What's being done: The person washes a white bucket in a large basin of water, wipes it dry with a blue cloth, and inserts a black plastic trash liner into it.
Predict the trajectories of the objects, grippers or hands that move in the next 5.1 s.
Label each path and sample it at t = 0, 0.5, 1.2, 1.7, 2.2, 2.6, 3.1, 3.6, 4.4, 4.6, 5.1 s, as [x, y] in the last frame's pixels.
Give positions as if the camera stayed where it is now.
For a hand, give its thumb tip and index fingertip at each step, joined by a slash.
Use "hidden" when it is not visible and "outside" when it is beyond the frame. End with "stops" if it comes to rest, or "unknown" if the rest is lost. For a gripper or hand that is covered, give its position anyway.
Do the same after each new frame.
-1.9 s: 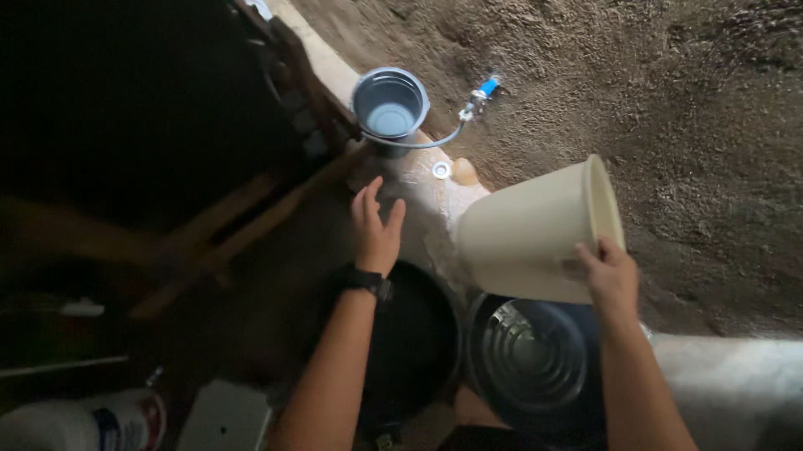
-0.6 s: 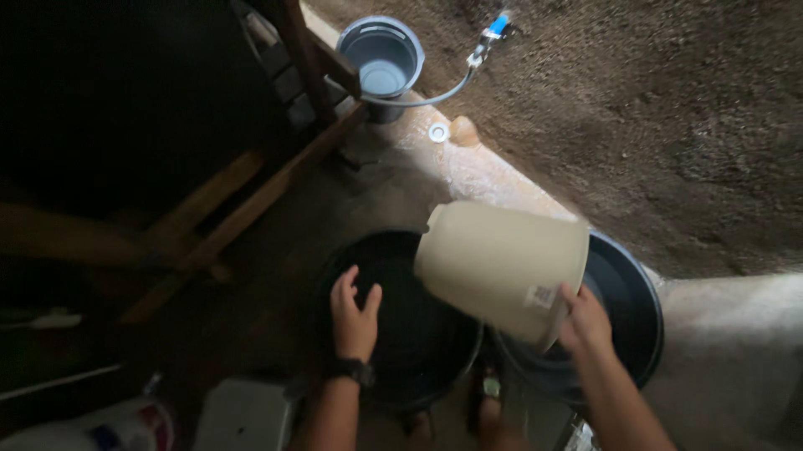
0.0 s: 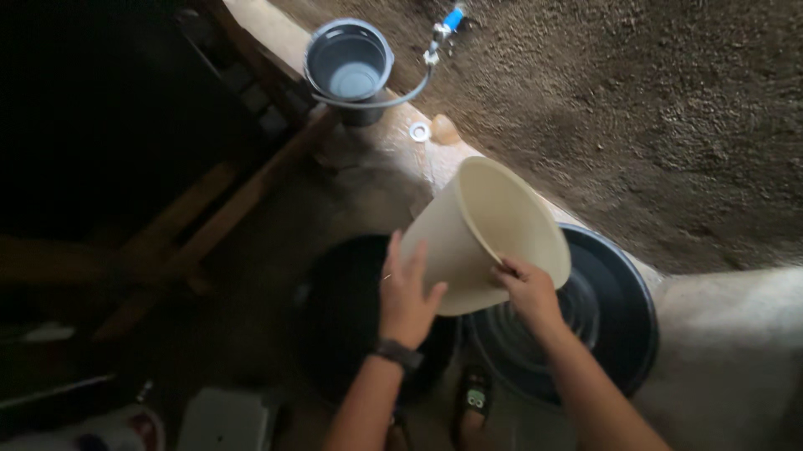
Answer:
white plastic bucket with perforated bottom: [479, 238] [460, 308] [400, 155] [402, 155] [412, 137] [430, 141] [473, 166] [484, 178] [535, 167] stops
dark blue-gray ridged basin: [571, 316] [571, 316] [571, 316] [571, 316] [571, 316] [571, 316] [571, 316] [571, 316] [566, 265] [563, 276] [674, 256]
left hand: [440, 287]/[423, 239] [458, 324]/[451, 317] [402, 219]/[411, 213] [389, 204]/[395, 205] [387, 190]/[399, 182] [395, 190]/[404, 181] [430, 203]/[437, 198] [442, 213]/[451, 211] [496, 243]/[511, 221] [507, 243]/[518, 216] [593, 292]/[603, 249]
right hand: [500, 274]/[495, 258] [501, 304]/[493, 282] [526, 327]/[541, 312] [417, 333]/[433, 321] [349, 342]/[366, 337] [353, 359]/[361, 363] [410, 320]/[422, 322] [515, 325]/[519, 358] [543, 309]/[553, 300] [558, 312]/[571, 305] [692, 335]/[687, 333]

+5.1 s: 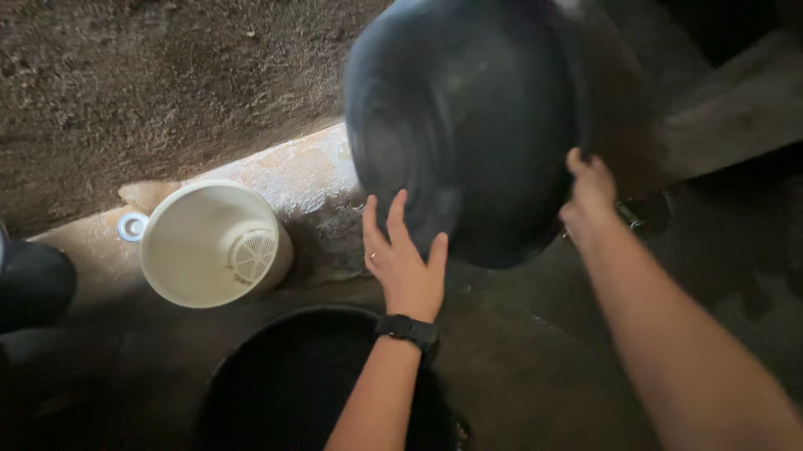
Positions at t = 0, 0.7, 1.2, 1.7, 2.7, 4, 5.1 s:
white plastic bucket with perforated bottom: [216, 244] [216, 244] [216, 244] [216, 244] [216, 244] [216, 244] [313, 210]
dark blue-gray ridged basin: [467, 125] [545, 102] [591, 90] [591, 90] [523, 123] [555, 124] [551, 126]
large black water basin: [324, 391] [324, 391] [324, 391] [372, 338] [400, 298] [407, 292] [407, 292]
left hand: [442, 239]/[400, 194] [425, 233]/[383, 195] [421, 228]/[385, 189] [423, 244]/[394, 195] [482, 137]/[453, 72] [541, 191]/[570, 143] [296, 248]/[274, 246]
right hand: [575, 147]/[572, 145] [710, 110]/[728, 112] [536, 319]/[569, 320] [498, 377]/[519, 365] [538, 270]/[552, 251] [614, 189]/[644, 194] [451, 246]/[451, 245]

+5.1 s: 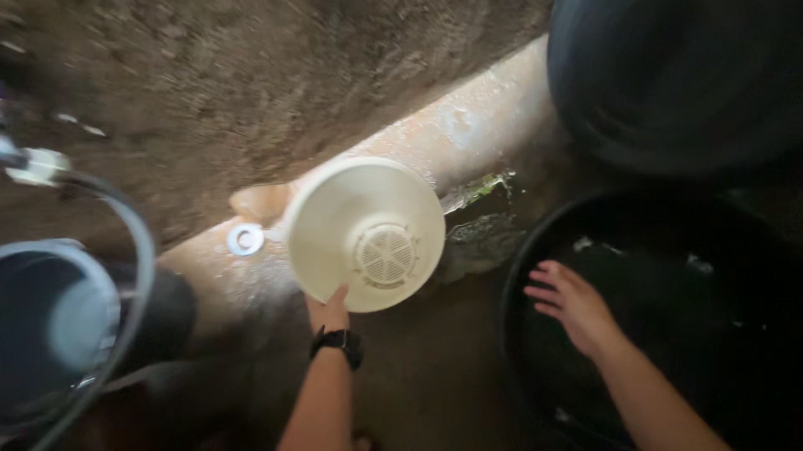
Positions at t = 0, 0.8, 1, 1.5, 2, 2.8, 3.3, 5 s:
white plastic bucket with perforated bottom: [365, 234] [423, 253] [432, 251] [428, 232] [414, 233] [419, 224] [412, 228] [434, 229]
left hand: [338, 284]/[307, 284] [402, 191]/[403, 177] [405, 190]/[406, 176] [383, 180]/[386, 168] [363, 183]/[364, 171] [367, 181]/[366, 168] [358, 184]/[360, 171] [391, 180]/[391, 162]
right hand: [553, 267]/[541, 265] [529, 242]/[504, 246] [610, 270]/[607, 265] [533, 230]/[516, 229] [525, 247]/[502, 246] [526, 224]/[511, 222] [537, 255]/[518, 253] [425, 278]/[415, 268]

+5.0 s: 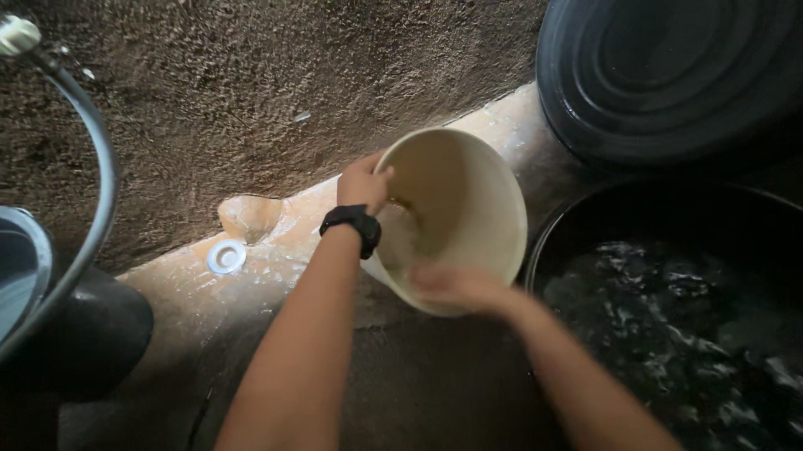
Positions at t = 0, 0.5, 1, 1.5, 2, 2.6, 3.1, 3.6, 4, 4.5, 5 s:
white plastic bucket with perforated bottom: [445, 220] [457, 210] [457, 229] [467, 256] [408, 218] [410, 152] [464, 237] [440, 240] [434, 252] [434, 259] [447, 251]
left hand: [388, 170]/[386, 152] [391, 191]/[386, 186] [384, 176]/[386, 156] [405, 205]/[418, 175] [337, 200]/[326, 180] [285, 217]/[286, 219] [393, 161]/[408, 161] [400, 197]/[385, 178] [432, 195]/[431, 189] [416, 226]/[417, 201] [419, 227]/[421, 197]
right hand: [439, 285]/[424, 276] [459, 248]/[452, 230] [610, 290]/[591, 287] [452, 297]/[453, 283] [445, 319]/[433, 294] [502, 193]/[494, 178] [519, 306]/[498, 294] [554, 278]/[550, 265] [599, 297]/[583, 291] [462, 263]/[452, 236] [470, 256]/[463, 235]

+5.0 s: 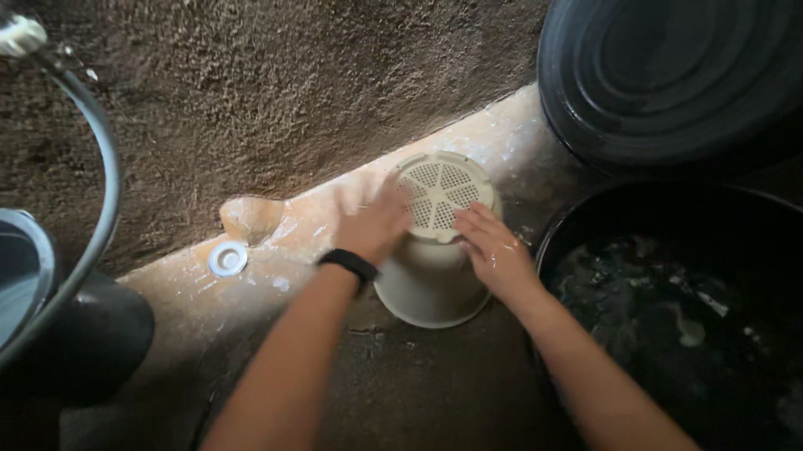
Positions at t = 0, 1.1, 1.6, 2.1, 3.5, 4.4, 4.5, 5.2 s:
white plastic bucket with perforated bottom: [438, 241] [449, 255] [437, 255] [447, 250] [418, 285] [420, 213] [420, 201] [386, 177]
left hand: [408, 219]/[409, 190] [417, 218]/[393, 184] [401, 210]/[384, 176] [428, 210]/[399, 175] [431, 186]/[409, 184] [389, 157]/[376, 165] [354, 151]/[346, 156] [312, 200]/[311, 218]
right hand: [461, 244]/[453, 224] [435, 203]/[455, 166] [482, 255]/[468, 249] [615, 275]/[599, 271] [498, 197]/[493, 184] [429, 179]/[437, 152] [476, 180]/[474, 165] [524, 181]/[491, 190]

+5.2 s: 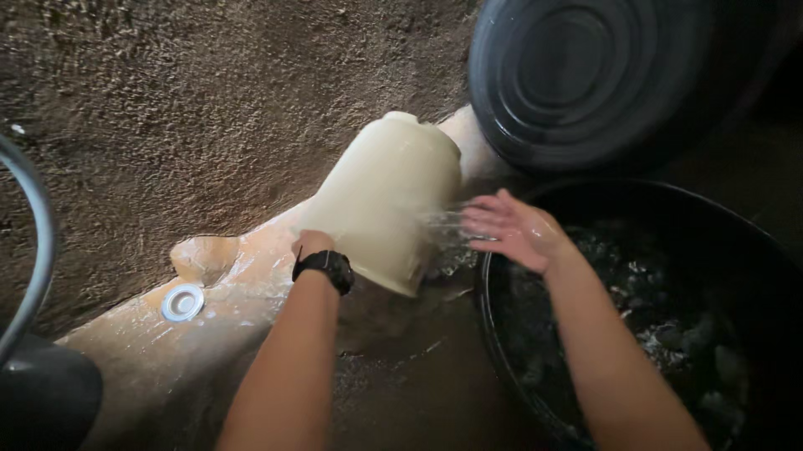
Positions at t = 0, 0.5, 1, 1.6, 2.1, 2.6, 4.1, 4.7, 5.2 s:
white plastic bucket with perforated bottom: [383, 200] [395, 227] [405, 194] [432, 214] [408, 217] [412, 240] [408, 260] [369, 232] [414, 204]
left hand: [312, 226]/[312, 244] [345, 201]/[341, 206] [404, 257]/[408, 261] [377, 271]/[390, 268] [352, 251]/[341, 193] [330, 222]/[328, 192] [351, 210]/[349, 192] [294, 190]/[290, 177] [261, 218]/[251, 233]
right hand: [508, 196]/[479, 206] [583, 277]/[559, 269] [662, 302]/[673, 300] [617, 254]/[617, 250] [485, 236]/[467, 239] [654, 288]/[649, 280] [568, 265]/[549, 262] [395, 351]/[372, 317] [493, 212]/[484, 198]

